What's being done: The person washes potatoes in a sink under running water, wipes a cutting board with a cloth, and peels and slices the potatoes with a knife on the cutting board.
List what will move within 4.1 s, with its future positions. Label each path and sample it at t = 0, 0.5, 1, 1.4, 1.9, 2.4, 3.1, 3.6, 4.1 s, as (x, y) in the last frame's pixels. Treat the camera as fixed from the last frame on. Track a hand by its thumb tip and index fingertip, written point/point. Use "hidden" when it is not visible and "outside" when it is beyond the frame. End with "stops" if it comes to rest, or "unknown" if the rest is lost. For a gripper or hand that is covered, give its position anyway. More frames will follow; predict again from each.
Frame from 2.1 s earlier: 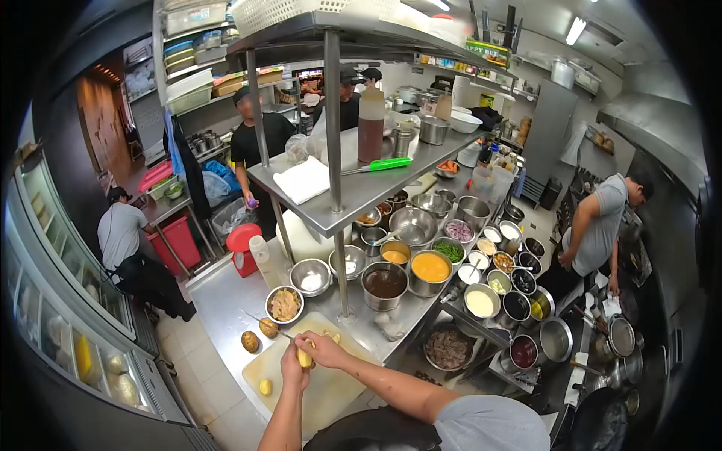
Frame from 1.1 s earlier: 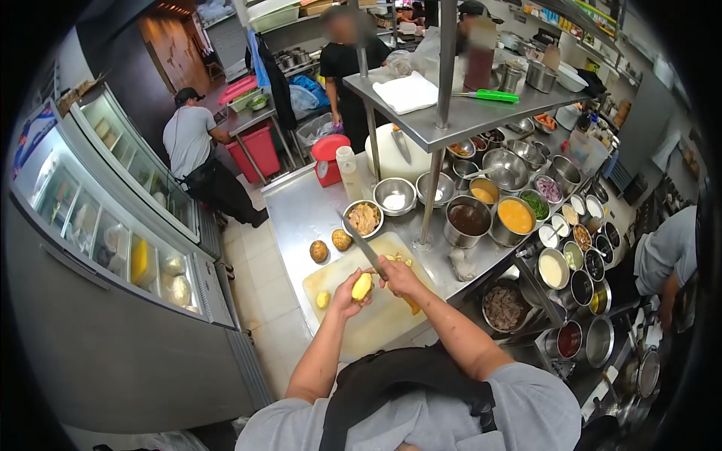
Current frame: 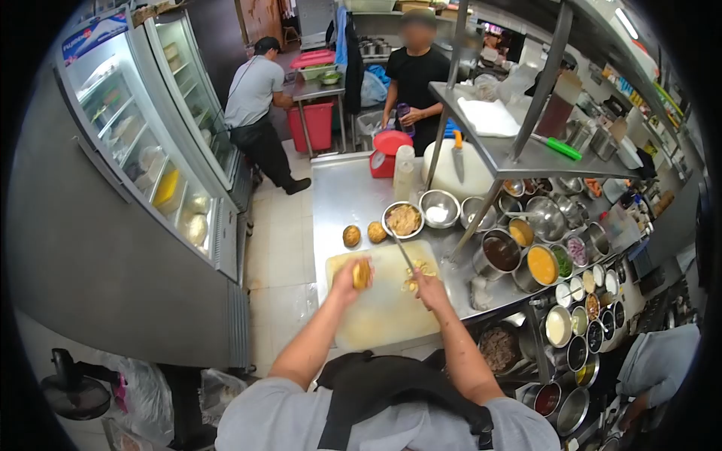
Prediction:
partly peeled potato: (360, 274) (367, 272) (375, 270) (381, 268) (407, 282) (419, 276) (397, 282) (398, 270) (405, 268)
chef's knife with orange handle: (411, 265) (419, 277) (418, 283) (417, 276) (417, 266) (410, 274) (422, 267) (403, 277) (411, 278)
left hand: (358, 258)/(369, 259) (266, 131)/(257, 137) (290, 138)/(284, 134) (389, 271)/(388, 273) (399, 273)/(401, 277) (409, 275)/(416, 284) (382, 268)/(395, 269) (383, 262)/(397, 262) (388, 259)/(403, 263)
right hand: (416, 268)/(413, 280) (428, 286)/(425, 304) (427, 291)/(425, 304) (424, 285)/(419, 295) (427, 279)/(424, 268) (423, 288)/(424, 270) (425, 260)/(416, 274) (417, 291)/(418, 273) (422, 294)/(423, 274)

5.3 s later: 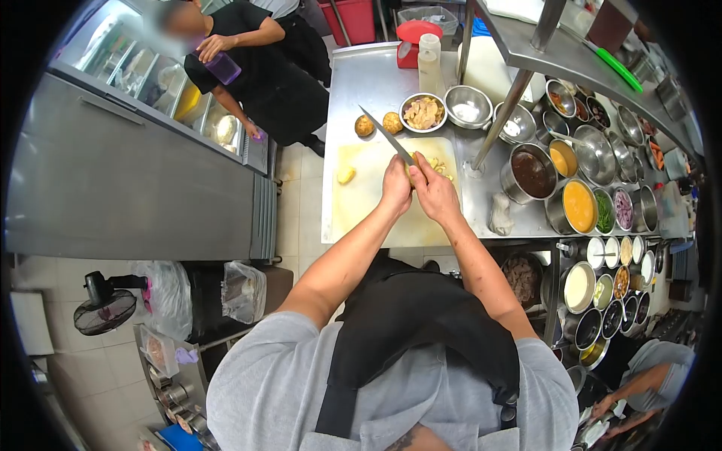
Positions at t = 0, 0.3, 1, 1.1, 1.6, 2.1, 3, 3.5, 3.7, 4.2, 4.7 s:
partly peeled potato: (410, 173) (410, 171) (401, 168) (399, 159) (413, 162) (417, 180) (412, 153) (410, 151) (411, 151) (422, 159) (414, 172)
chef's knife with orange handle: (402, 151) (403, 143) (404, 152) (396, 165) (400, 156) (413, 143) (407, 160) (405, 157) (405, 158) (411, 151) (408, 145)
left hand: (401, 157)/(413, 156) (400, 154)/(410, 148) (385, 150)/(401, 152) (382, 148)/(397, 152) (396, 155)/(409, 158) (406, 158)/(416, 165) (395, 142)/(411, 142) (394, 139)/(410, 139) (393, 138)/(410, 138) (409, 147)/(421, 144) (406, 148)/(420, 144)

